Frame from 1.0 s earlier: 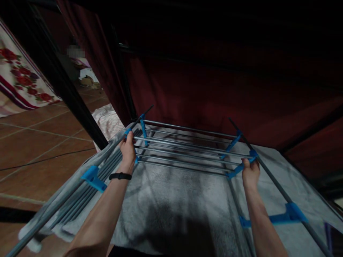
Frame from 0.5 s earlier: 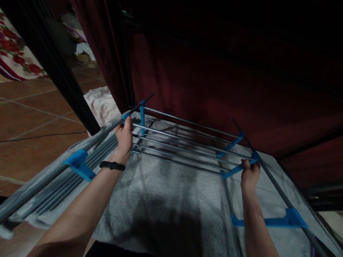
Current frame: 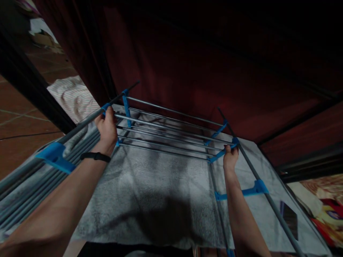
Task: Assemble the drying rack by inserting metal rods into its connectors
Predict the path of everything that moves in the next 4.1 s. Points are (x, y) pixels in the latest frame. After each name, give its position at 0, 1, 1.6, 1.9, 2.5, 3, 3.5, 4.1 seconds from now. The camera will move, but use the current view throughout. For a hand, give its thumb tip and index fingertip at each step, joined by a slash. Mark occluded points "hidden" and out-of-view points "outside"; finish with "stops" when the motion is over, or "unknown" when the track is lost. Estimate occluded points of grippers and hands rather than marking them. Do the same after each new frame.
left hand: (109, 109)/(114, 115) (114, 104)/(116, 113) (111, 106)/(115, 113) (108, 113)/(112, 120) (111, 128)/(110, 128) (121, 142)/(120, 140) unknown
right hand: (228, 146)/(228, 145) (226, 145)/(227, 145) (225, 146)/(227, 144) (225, 146)/(227, 144) (218, 158)/(226, 152) unknown

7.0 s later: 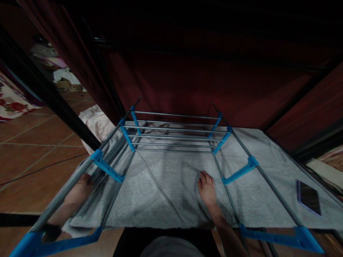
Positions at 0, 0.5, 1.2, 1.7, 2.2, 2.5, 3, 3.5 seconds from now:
grey metal rod: hidden hidden (162, 194) (165, 183) (162, 186) (160, 189) (185, 174) (185, 174)
right hand: (201, 181)/(199, 174) (201, 180)/(199, 173) (210, 173)/(209, 171) (210, 171)/(210, 174) (203, 177)/(204, 182) (201, 177)/(202, 180) (220, 107)/(213, 114) (220, 111)/(220, 116)

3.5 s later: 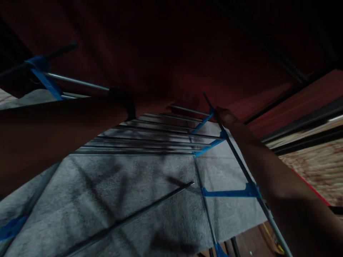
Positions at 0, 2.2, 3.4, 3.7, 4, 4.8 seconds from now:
left hand: (170, 102)/(158, 109) (170, 109)/(166, 111) unknown

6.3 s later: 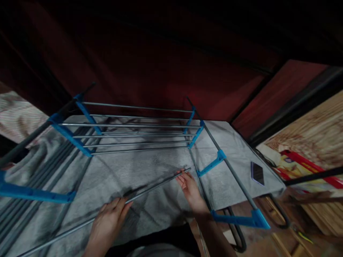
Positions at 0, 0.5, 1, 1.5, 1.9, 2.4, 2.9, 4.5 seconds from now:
grey metal rod: (129, 201) (140, 197) (135, 200) (131, 202) (125, 200) (136, 192) (164, 132) (118, 190)
left hand: (129, 205)/(128, 205) (126, 209)/(130, 204) (128, 206)/(130, 204) (126, 205)/(129, 203) (117, 206)/(120, 203) (126, 202)/(127, 199) (144, 180)/(147, 174) (97, 200)/(94, 200)
right hand: (182, 173)/(185, 173) (187, 170)/(190, 172) (190, 177)/(191, 177) (192, 182)/(192, 182) (187, 176)/(189, 178) (170, 169)/(171, 167) (139, 168)/(135, 160) (188, 169)/(192, 163)

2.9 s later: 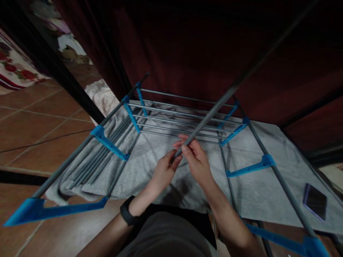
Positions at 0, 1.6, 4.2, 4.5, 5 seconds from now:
grey metal rod: (206, 119) (157, 162) (163, 168) (168, 171) (163, 164)
left hand: (181, 159)/(183, 155) (142, 164)/(141, 162) (135, 163)/(134, 164) (133, 161)/(134, 162) (141, 160)/(142, 155)
right hand: (183, 146)/(179, 139) (218, 163)/(223, 160) (218, 173)/(220, 172) (216, 175)/(216, 174) (214, 173)/(214, 170)

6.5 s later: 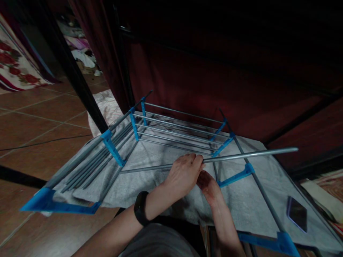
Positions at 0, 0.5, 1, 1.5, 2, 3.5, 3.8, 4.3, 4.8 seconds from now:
grey metal rod: (193, 162) (159, 174) (151, 176) (158, 178) (157, 178) (163, 180) (165, 180) (171, 182) (174, 182)
left hand: (202, 166)/(202, 166) (173, 176)/(175, 175) (166, 177)/(168, 177) (163, 179)/(164, 178) (161, 181)/(162, 180) (160, 183)/(161, 183) (155, 182)/(157, 182) (147, 179)/(151, 182) (149, 179)/(154, 180)
right hand: (201, 173)/(201, 172) (198, 176)/(200, 174) (197, 175)/(200, 175) (202, 177)/(205, 182) (203, 177)/(204, 180) (200, 180)/(201, 180) (201, 184)/(201, 183) (204, 187)/(204, 188) (203, 189)/(203, 187)

